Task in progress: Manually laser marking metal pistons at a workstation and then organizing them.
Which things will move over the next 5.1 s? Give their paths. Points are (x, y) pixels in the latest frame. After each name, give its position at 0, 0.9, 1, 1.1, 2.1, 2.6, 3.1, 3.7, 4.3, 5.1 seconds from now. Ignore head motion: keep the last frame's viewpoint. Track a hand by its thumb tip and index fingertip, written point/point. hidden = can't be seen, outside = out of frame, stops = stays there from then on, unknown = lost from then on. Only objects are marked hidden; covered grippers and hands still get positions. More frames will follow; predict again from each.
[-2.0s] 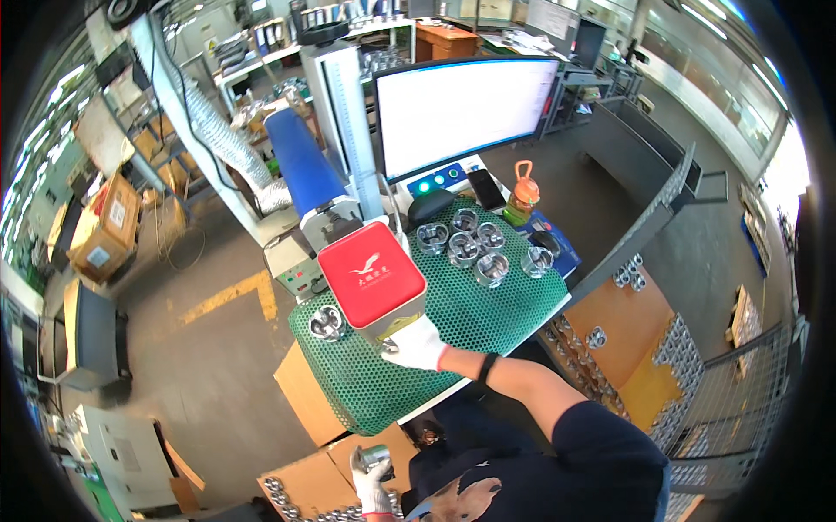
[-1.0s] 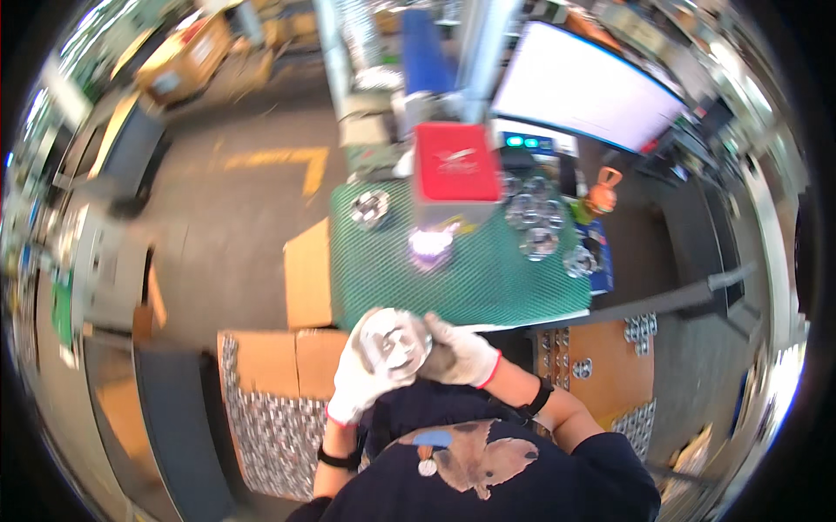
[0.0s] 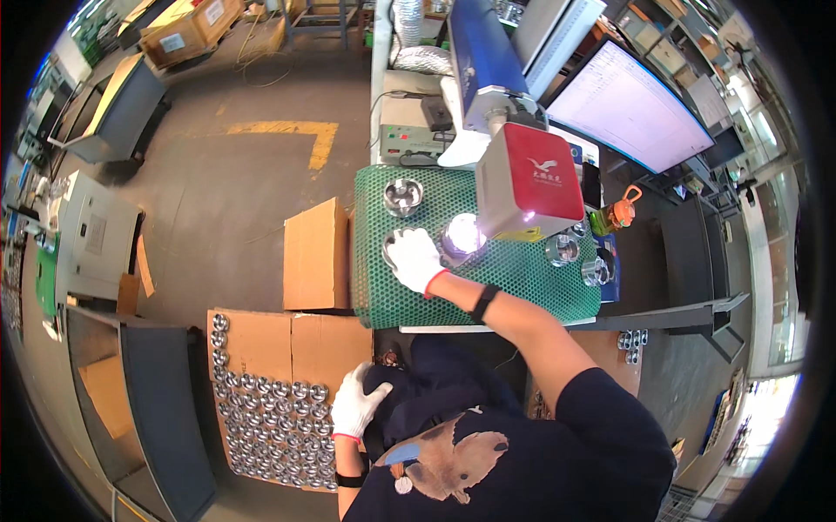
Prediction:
silver metal piston: (464, 236) (464, 236) (464, 236) (464, 236) (432, 268) (413, 286) (338, 403) (371, 357) (411, 368) (394, 280)
silver metal piston: (562, 249) (547, 274) (541, 283) (499, 307) (522, 332) (453, 241) (456, 242) stops
left hand: (389, 387)/(367, 365) (411, 356)/(395, 331) (405, 360)/(389, 334) (402, 364)/(380, 337) (470, 271)/(461, 240) (424, 308)/(398, 269) (343, 400)/(324, 384) (373, 362)/(361, 336) (395, 338)/(411, 348) (377, 338)/(384, 347)
right hand: (398, 260)/(398, 254) (532, 279)/(540, 276) (526, 285)/(534, 283) (485, 308)/(488, 308) (541, 315)/(517, 318) (478, 236)/(462, 225) (436, 248)/(439, 226) (450, 323)/(458, 301) (417, 356)/(406, 327) (555, 273)/(565, 270)

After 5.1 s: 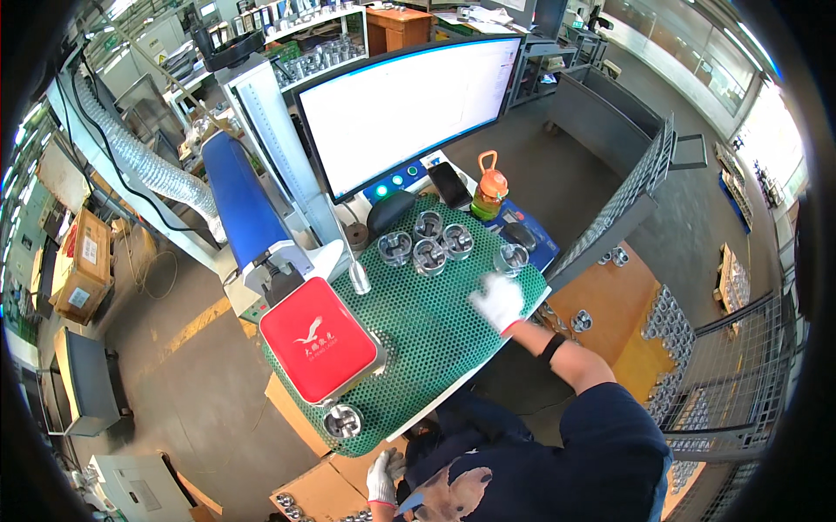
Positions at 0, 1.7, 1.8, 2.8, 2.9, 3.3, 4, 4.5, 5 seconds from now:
silver metal piston: (379, 347) hidden hidden (386, 495) (386, 491) (381, 469) (389, 405) (377, 401) (377, 401)
silver metal piston: (511, 258) (475, 370) (442, 353) (393, 353) (388, 353) (366, 352) stops
silver metal piston: (428, 256) (428, 256) (428, 256) (428, 256) (428, 256) (428, 256) (428, 256) (430, 253) (457, 316)
left hand: (379, 451)/(393, 450) (373, 344)/(367, 335) (357, 342)/(343, 336) (401, 497)/(376, 487) (399, 490)/(371, 478) (389, 467)/(374, 451) (364, 442)/(388, 432) (370, 459)/(384, 452) (365, 474)/(374, 464)
right hand: (473, 296)/(483, 283) (479, 340)/(465, 357) (438, 337)/(430, 328) (360, 337)/(347, 325) (359, 364)/(353, 339) (422, 420)/(413, 399) (397, 393)/(391, 386) (415, 285)/(426, 274) (451, 325)/(459, 317)

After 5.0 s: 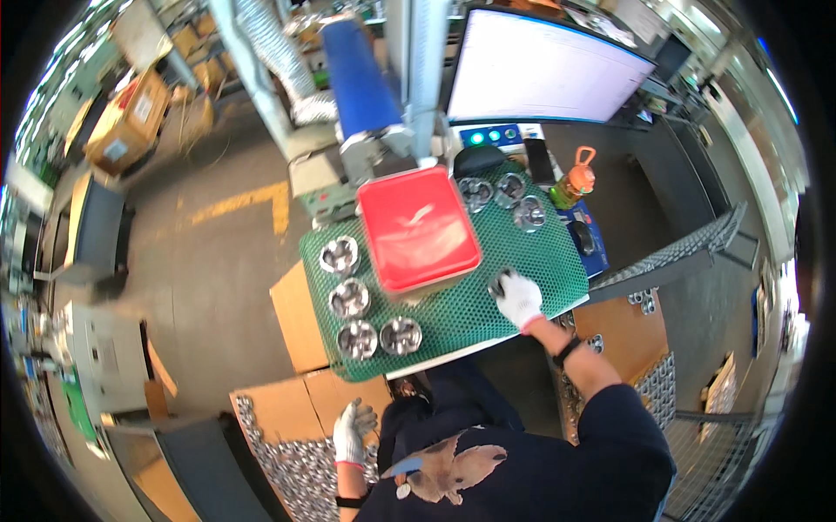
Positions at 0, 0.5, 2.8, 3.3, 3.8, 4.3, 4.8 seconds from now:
silver metal piston: (413, 281) (413, 281) (370, 391) (409, 390) (428, 387) (396, 367) (390, 369)
silver metal piston: (504, 284) (380, 384) (410, 279) stops
left hand: (349, 406)/(360, 399) (419, 406)/(366, 371) (387, 401)/(350, 370) (442, 422)/(387, 364) (405, 400)/(404, 388) (379, 362)/(395, 349) (368, 369)/(388, 362)
right hand: (493, 291)/(502, 287) (400, 350)/(372, 357) (415, 380)/(403, 381) (438, 356)/(402, 369) (437, 389)/(422, 377) (405, 368)/(392, 344) (395, 360)/(378, 337)

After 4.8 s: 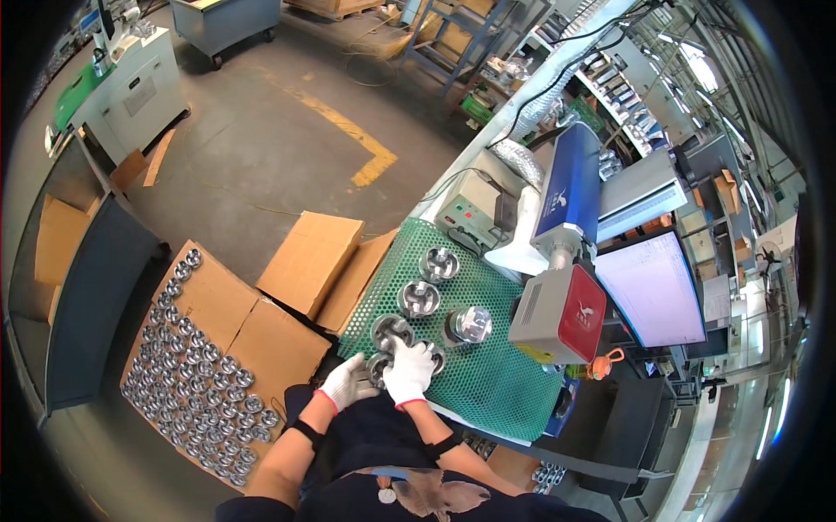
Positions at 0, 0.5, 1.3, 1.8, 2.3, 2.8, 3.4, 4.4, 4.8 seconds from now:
silver metal piston: (418, 299) (414, 305) (318, 436) (293, 406) (278, 399) hidden hidden hidden (277, 399)
silver metal piston: (439, 264) (438, 266) (278, 425) (270, 396) (261, 386) stops
silver metal piston: (392, 334) (444, 398) (379, 415) (297, 392) (311, 379) (245, 312) (190, 290) (185, 302) (185, 302)
silver metal piston: (430, 359) (483, 393) (415, 384) (319, 374) (333, 365) (266, 300) (208, 280) (194, 283) (194, 283)
silver metal piston: (381, 371) (447, 433) (431, 423) (341, 404) (349, 393) (270, 324) (207, 302) (200, 315) (200, 315)
left hand: (358, 352)/(375, 362) (429, 291)/(436, 281) (318, 429)/(313, 427) (287, 397)/(285, 395) (279, 389)/(276, 383) (270, 344)/(263, 333) (281, 354)/(264, 328) (272, 361)/(259, 345) (308, 434)/(293, 422)
right hand: (390, 367)/(395, 339) (458, 418)/(445, 404) (416, 418)/(392, 413) (321, 396)/(305, 393) (332, 385)/(319, 380) (252, 320)/(247, 314) (197, 302)/(193, 292) (248, 353)/(240, 341) (362, 407)/(367, 404)

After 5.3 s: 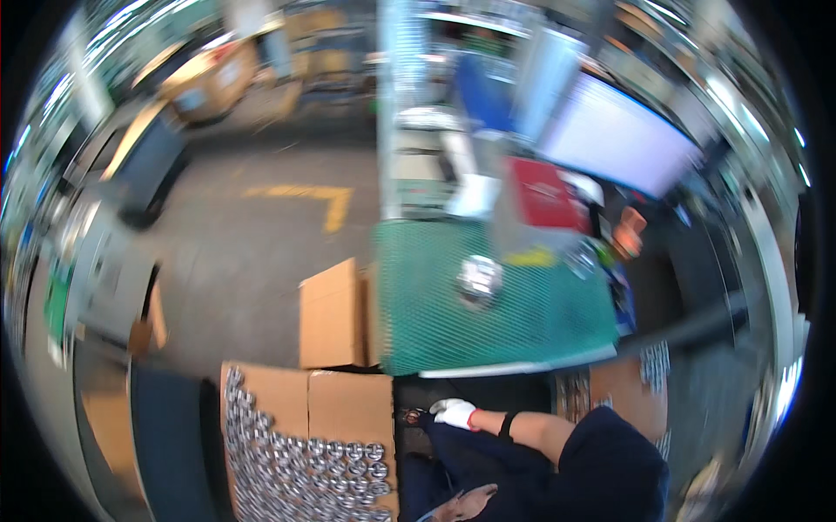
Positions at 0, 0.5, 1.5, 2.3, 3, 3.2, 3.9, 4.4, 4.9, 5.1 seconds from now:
bunch of three silver pistons: hidden hidden (635, 457) (628, 460) (596, 423) (572, 367) (543, 273) stops
left hand: outside (434, 441)/(427, 425) (716, 294)/(710, 283) (690, 300)/(676, 284) (501, 469)/(487, 453) (521, 451)/(506, 435) (518, 410)/(502, 395) (669, 346)/(662, 315) (715, 301)/(730, 291) (710, 285)/(727, 288)
right hand: (433, 421)/(430, 414) (533, 488)/(530, 489) (629, 453)/(634, 448) (626, 455)/(624, 457) (590, 428)/(586, 417) (568, 372)/(559, 365) (552, 312)/(546, 298) (607, 431)/(605, 423) (637, 373)/(643, 372) (636, 367)/(642, 365)

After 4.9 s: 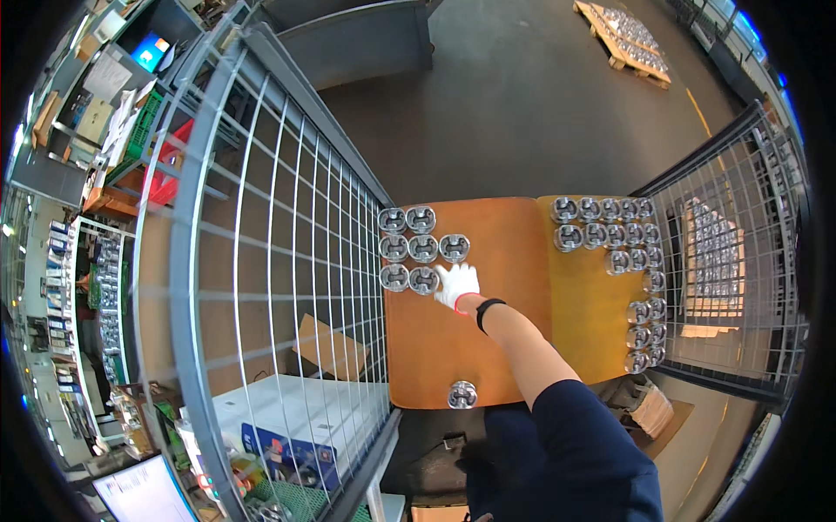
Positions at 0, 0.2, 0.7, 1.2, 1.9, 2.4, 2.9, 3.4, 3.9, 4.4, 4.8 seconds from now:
bunch of three silver pistons: (432, 258) (430, 259) (440, 266) (518, 399) outside outside outside stops
silver metal piston: (423, 279) (419, 283) (436, 287) (418, 383) outside outside (333, 499) outside outside outside outside
left hand: outside (244, 512)/outside (225, 437)/(231, 424) outside outside outside outside outside outside outside outside
right hand: (433, 297)/(436, 271) (425, 277)/(425, 253) (437, 271)/(433, 265) (521, 395)/(516, 375) (368, 519)/(360, 516) (330, 517)/(311, 515) (346, 499)/(342, 497) outside outside outside outside

